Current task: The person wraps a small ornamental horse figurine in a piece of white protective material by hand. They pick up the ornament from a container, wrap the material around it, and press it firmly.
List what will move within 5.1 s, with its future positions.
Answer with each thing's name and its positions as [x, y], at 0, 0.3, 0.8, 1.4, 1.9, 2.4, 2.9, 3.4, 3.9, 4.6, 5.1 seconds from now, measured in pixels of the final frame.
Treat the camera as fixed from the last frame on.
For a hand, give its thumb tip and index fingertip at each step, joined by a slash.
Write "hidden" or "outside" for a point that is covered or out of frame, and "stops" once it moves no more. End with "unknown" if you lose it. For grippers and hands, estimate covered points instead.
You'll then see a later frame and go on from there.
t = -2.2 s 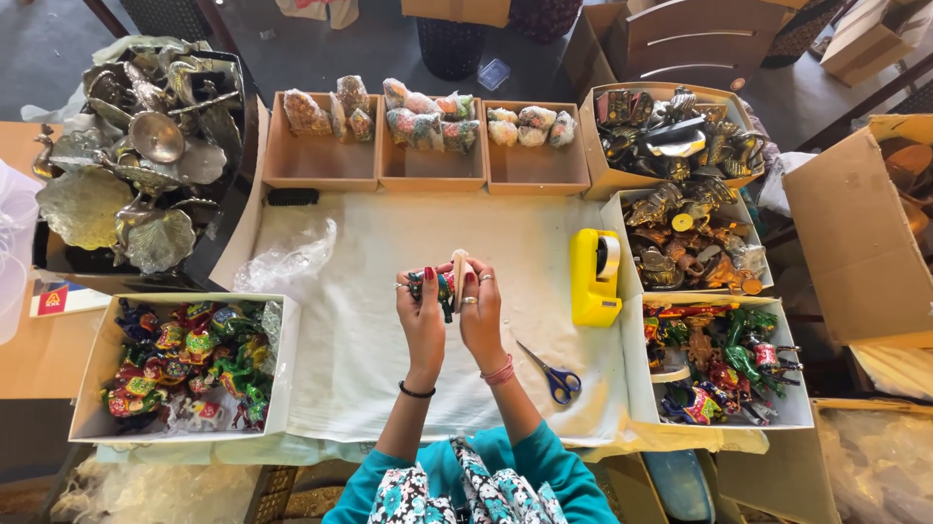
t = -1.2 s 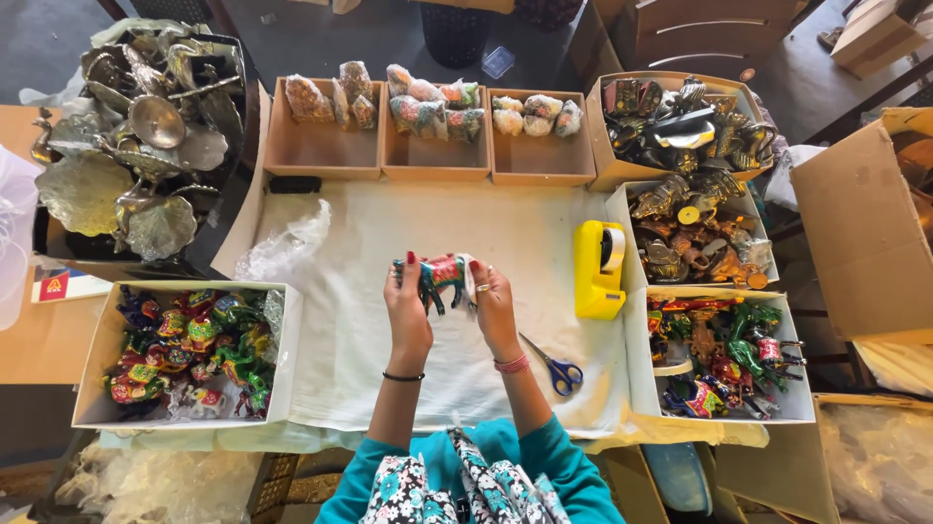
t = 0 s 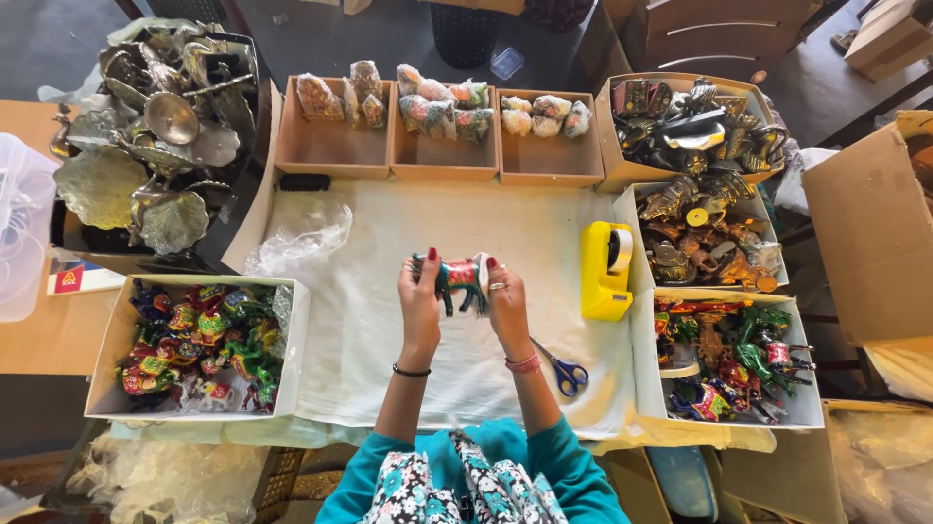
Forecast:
green and red horse figurine: [456, 277] [455, 269] [459, 272] [458, 272] [436, 266] [451, 282] [444, 270] [438, 265] [458, 263] [438, 254] [449, 257]
small white cloth: [483, 277] [482, 281] [485, 279] [486, 276] [463, 288] [477, 281] [472, 280] [474, 278] [500, 270] [530, 252] [516, 253]
left hand: [429, 255]/[431, 262] [428, 247]/[432, 253] [433, 250]/[435, 257] [431, 248]/[434, 257] [405, 245]/[412, 251] [428, 252]/[429, 260] [415, 246]/[420, 251] [408, 252]/[421, 248] [434, 259]/[445, 254] [414, 254]/[426, 252] [425, 259]/[436, 256]
right hand: [491, 262]/[483, 284] [495, 263]/[477, 279] [494, 261]/[474, 274] [503, 259]/[476, 268] [474, 268]/[462, 285] [484, 264]/[469, 288] [486, 260]/[466, 273] [480, 261]/[472, 278] [513, 254]/[500, 272] [578, 255]/[547, 222] [525, 257]/[519, 243]

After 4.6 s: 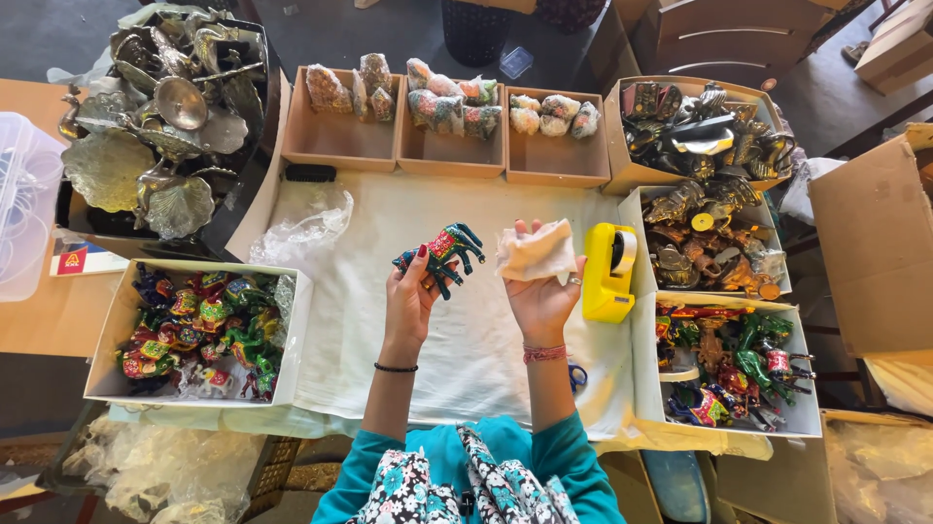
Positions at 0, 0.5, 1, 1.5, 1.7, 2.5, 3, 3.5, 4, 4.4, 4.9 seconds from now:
green and red horse figurine: [443, 252] [454, 256] [444, 259] [471, 257] [468, 256] [467, 259] [464, 252] [457, 248] [461, 250] [463, 252] [467, 259]
small white cloth: [535, 252] [521, 253] [468, 259] [503, 265] [502, 262] [506, 260] [513, 259] [508, 249] [515, 248] [494, 239] [499, 255]
left hand: [420, 251]/[431, 250] [430, 257]/[441, 254] [432, 260]/[437, 259] [459, 264]/[458, 253] [461, 264]/[460, 253] [453, 264]/[456, 261] [439, 262]/[448, 258] [440, 260]/[441, 254] [449, 263]/[445, 254] [457, 268]/[447, 257] [459, 273]/[453, 262]
right hand: [583, 255]/[553, 222] [529, 256]/[524, 243] [483, 269]/[476, 242] [508, 258]/[510, 255] [517, 256]/[519, 253] [512, 261]/[519, 255] [533, 253]/[531, 245] [539, 249]/[516, 234] [527, 253]/[521, 244] [505, 256]/[490, 246] [512, 256]/[511, 252]

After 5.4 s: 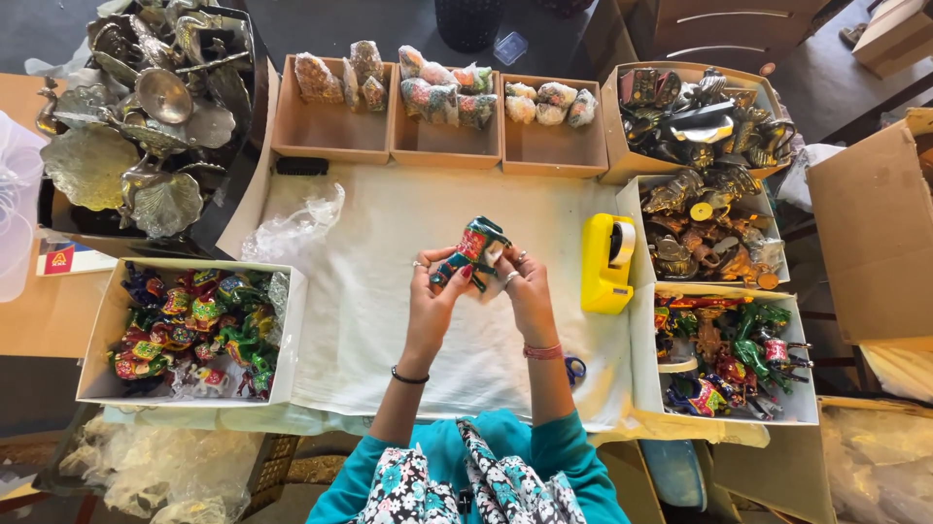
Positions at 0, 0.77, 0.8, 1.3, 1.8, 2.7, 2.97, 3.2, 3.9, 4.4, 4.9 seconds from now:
green and red horse figurine: [472, 249] [468, 247] [466, 253] [456, 270] [448, 269] [446, 271] [439, 264] [449, 270] [451, 270] [443, 267] [452, 274]
small white cloth: [491, 274] [507, 239] [495, 243] [476, 245] stops
left hand: [463, 268]/[454, 251] [453, 264]/[451, 251] [455, 265]/[452, 252] [464, 270]/[463, 257] [455, 265]/[455, 252] [439, 258]/[452, 251] [440, 256]/[456, 250] [441, 258]/[454, 250] [442, 259]/[455, 252] [444, 256]/[458, 257] [448, 265]/[461, 263]
right hand: [503, 254]/[495, 250] [523, 256]/[516, 247] [516, 258]/[509, 248] [485, 265]/[478, 254] [482, 266]/[477, 252] [464, 274]/[458, 261] [467, 271]/[465, 257] [481, 266]/[477, 253] [479, 270]/[476, 257] stops

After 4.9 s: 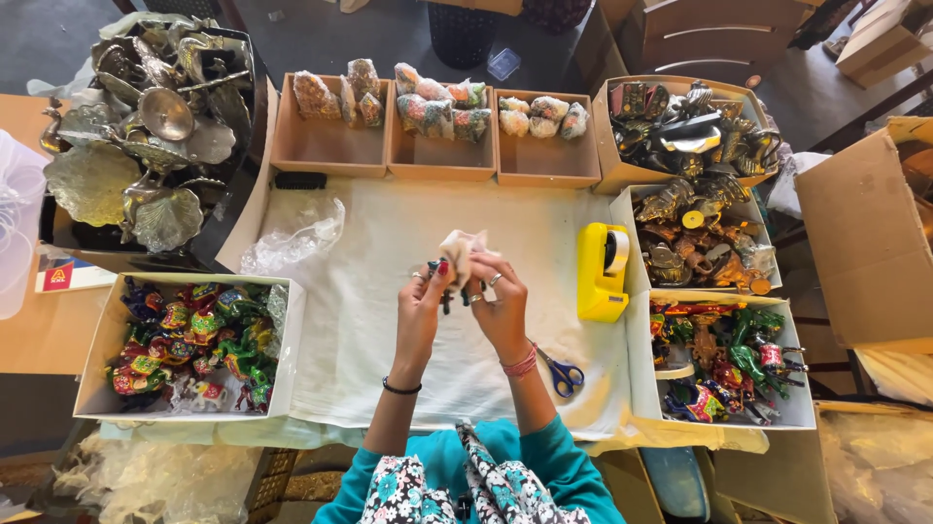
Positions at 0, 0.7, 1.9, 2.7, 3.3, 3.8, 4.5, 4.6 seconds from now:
green and red horse figurine: [445, 278] [440, 280] [432, 273] [433, 262] [445, 269] [438, 262] [436, 264] [445, 275]
left hand: [441, 269]/[454, 267] [436, 270]/[454, 266] [420, 263]/[439, 257] [436, 261]/[451, 257] [431, 263]/[446, 249] [445, 262]/[459, 261] [439, 265]/[452, 270] [442, 269]/[451, 259]
right hand: [465, 275]/[462, 263] [464, 278]/[462, 271] [457, 275]/[456, 262] [463, 273]/[453, 264] [477, 268]/[471, 246] [459, 272]/[455, 255] [458, 276]/[455, 262] [465, 274]/[462, 257]

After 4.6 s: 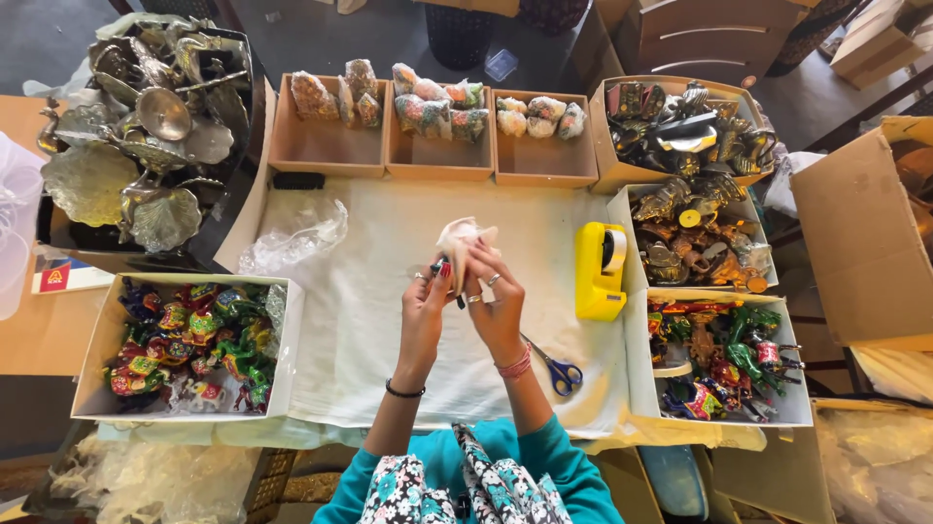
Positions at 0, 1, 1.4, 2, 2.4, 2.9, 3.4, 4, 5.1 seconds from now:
green and red horse figurine: [445, 275] [444, 249] [448, 252] [452, 254] [474, 274] [464, 277] [454, 282] [459, 281] [454, 274]
small white cloth: [465, 245] [457, 265] [461, 266] [465, 266] [488, 284] [507, 269] [469, 271] [476, 271] [489, 289]
left hand: [441, 269]/[451, 258] [417, 264]/[430, 244] [425, 265]/[434, 245] [433, 262]/[440, 246] [455, 271]/[463, 248] [459, 277]/[460, 263] [454, 272]/[452, 276] [459, 273]/[459, 275] [455, 272]/[453, 267]
right hand: [465, 273]/[461, 256] [453, 272]/[461, 266] [459, 276]/[461, 272] [466, 272]/[472, 268] [500, 259]/[490, 272] [526, 252]/[515, 258] [474, 273]/[473, 270] [478, 274]/[482, 278] [483, 274]/[477, 274]

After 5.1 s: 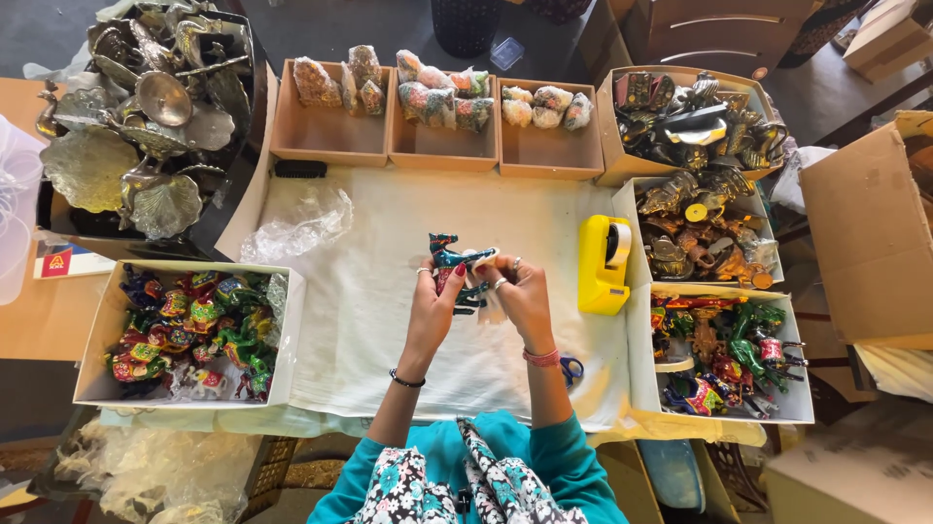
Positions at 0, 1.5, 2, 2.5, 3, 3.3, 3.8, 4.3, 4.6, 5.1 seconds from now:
green and red horse figurine: [456, 269] [434, 241] [461, 244] [472, 244] [465, 231] [475, 237] [475, 221] [487, 233] [474, 221] [487, 249]
small white cloth: [491, 284] [454, 256] [489, 251] [500, 262] [482, 257] [502, 254] [493, 247] [476, 256] [488, 251] [457, 247]
left hand: [457, 267]/[454, 262] [437, 256]/[434, 249] [471, 273]/[459, 247] [470, 258]/[467, 247] [460, 245]/[458, 234] [480, 257]/[463, 240] [471, 232]/[467, 222] [491, 250]/[479, 230] [474, 231]/[468, 215] [491, 262]/[482, 238]
right hand: [485, 269]/[479, 269] [435, 297]/[444, 251] [456, 280]/[476, 235] [472, 277]/[496, 235] [473, 289]/[500, 231] [470, 285]/[506, 230] [488, 280]/[503, 225] [508, 265]/[508, 224] [494, 273]/[498, 227] [503, 270]/[505, 228]

